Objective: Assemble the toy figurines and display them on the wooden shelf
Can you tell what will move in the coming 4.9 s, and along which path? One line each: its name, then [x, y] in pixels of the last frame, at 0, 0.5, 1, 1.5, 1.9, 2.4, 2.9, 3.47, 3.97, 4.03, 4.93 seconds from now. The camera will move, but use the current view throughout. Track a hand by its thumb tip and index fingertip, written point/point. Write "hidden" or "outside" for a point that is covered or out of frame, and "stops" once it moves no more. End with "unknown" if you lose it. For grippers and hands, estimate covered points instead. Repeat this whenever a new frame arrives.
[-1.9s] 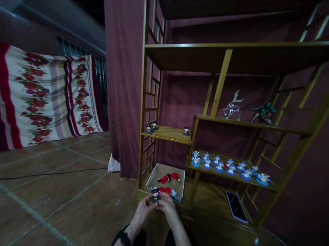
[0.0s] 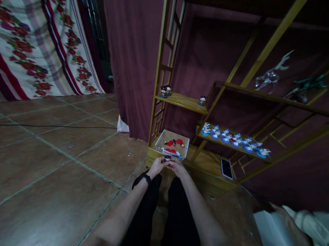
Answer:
black-haired figurine on dark base: [168, 159] [171, 160] [176, 163] [177, 162] [177, 162] [172, 159] [172, 160] [172, 159] [185, 122] [189, 114] [201, 102]
left hand: [170, 164]/[170, 162] [174, 164]/[174, 164] [175, 165]/[177, 165] [173, 164]/[177, 159] [172, 165]/[176, 159] [175, 162]/[174, 162] [175, 161]/[173, 161] [176, 163]/[174, 160] [191, 128]/[185, 120] [195, 119]/[189, 111] [203, 108]/[201, 100]
right hand: [169, 162]/[170, 160] [173, 164]/[174, 162] [177, 165]/[178, 161] [176, 164]/[176, 158] [176, 165]/[175, 158] [174, 161]/[174, 160] [172, 162]/[173, 160] [175, 160]/[175, 159] [179, 160]/[179, 159] [180, 160]/[180, 159] [181, 160]/[182, 160]

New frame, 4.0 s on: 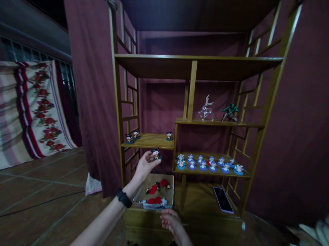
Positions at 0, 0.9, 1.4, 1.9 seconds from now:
black-haired figurine on dark base: [156, 155] [168, 139] stops
left hand: [160, 161]/[154, 153] [170, 145]/[167, 137] [168, 144]/[165, 137] [132, 141]/[124, 132]

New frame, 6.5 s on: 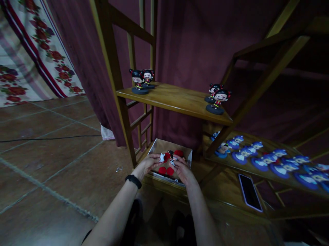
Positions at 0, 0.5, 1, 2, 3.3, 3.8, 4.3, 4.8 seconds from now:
round red base: [162, 170] [162, 170] [162, 170] [167, 159] [166, 158] [165, 159] [163, 159] [160, 160]
right hand: [175, 162]/[175, 156] [175, 162]/[176, 157] [178, 160]/[179, 155] [176, 158]/[178, 151] [173, 158]/[175, 152] [173, 159]/[175, 152] [171, 159]/[172, 153] [169, 163]/[168, 158]

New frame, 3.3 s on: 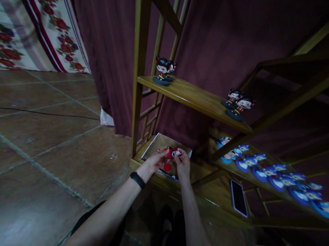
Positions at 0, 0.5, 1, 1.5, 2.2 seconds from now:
small white figurine: [176, 154] [176, 154] [175, 154] [171, 156] [170, 157]
left hand: [170, 150]/[170, 152] [170, 150]/[171, 154] [169, 153]/[168, 154] [166, 155]/[164, 156] [169, 158]/[168, 157]
right hand: [176, 155]/[178, 149] [176, 156]/[178, 150] [174, 156]/[175, 150] [171, 159]/[171, 154] [171, 159]/[170, 155]

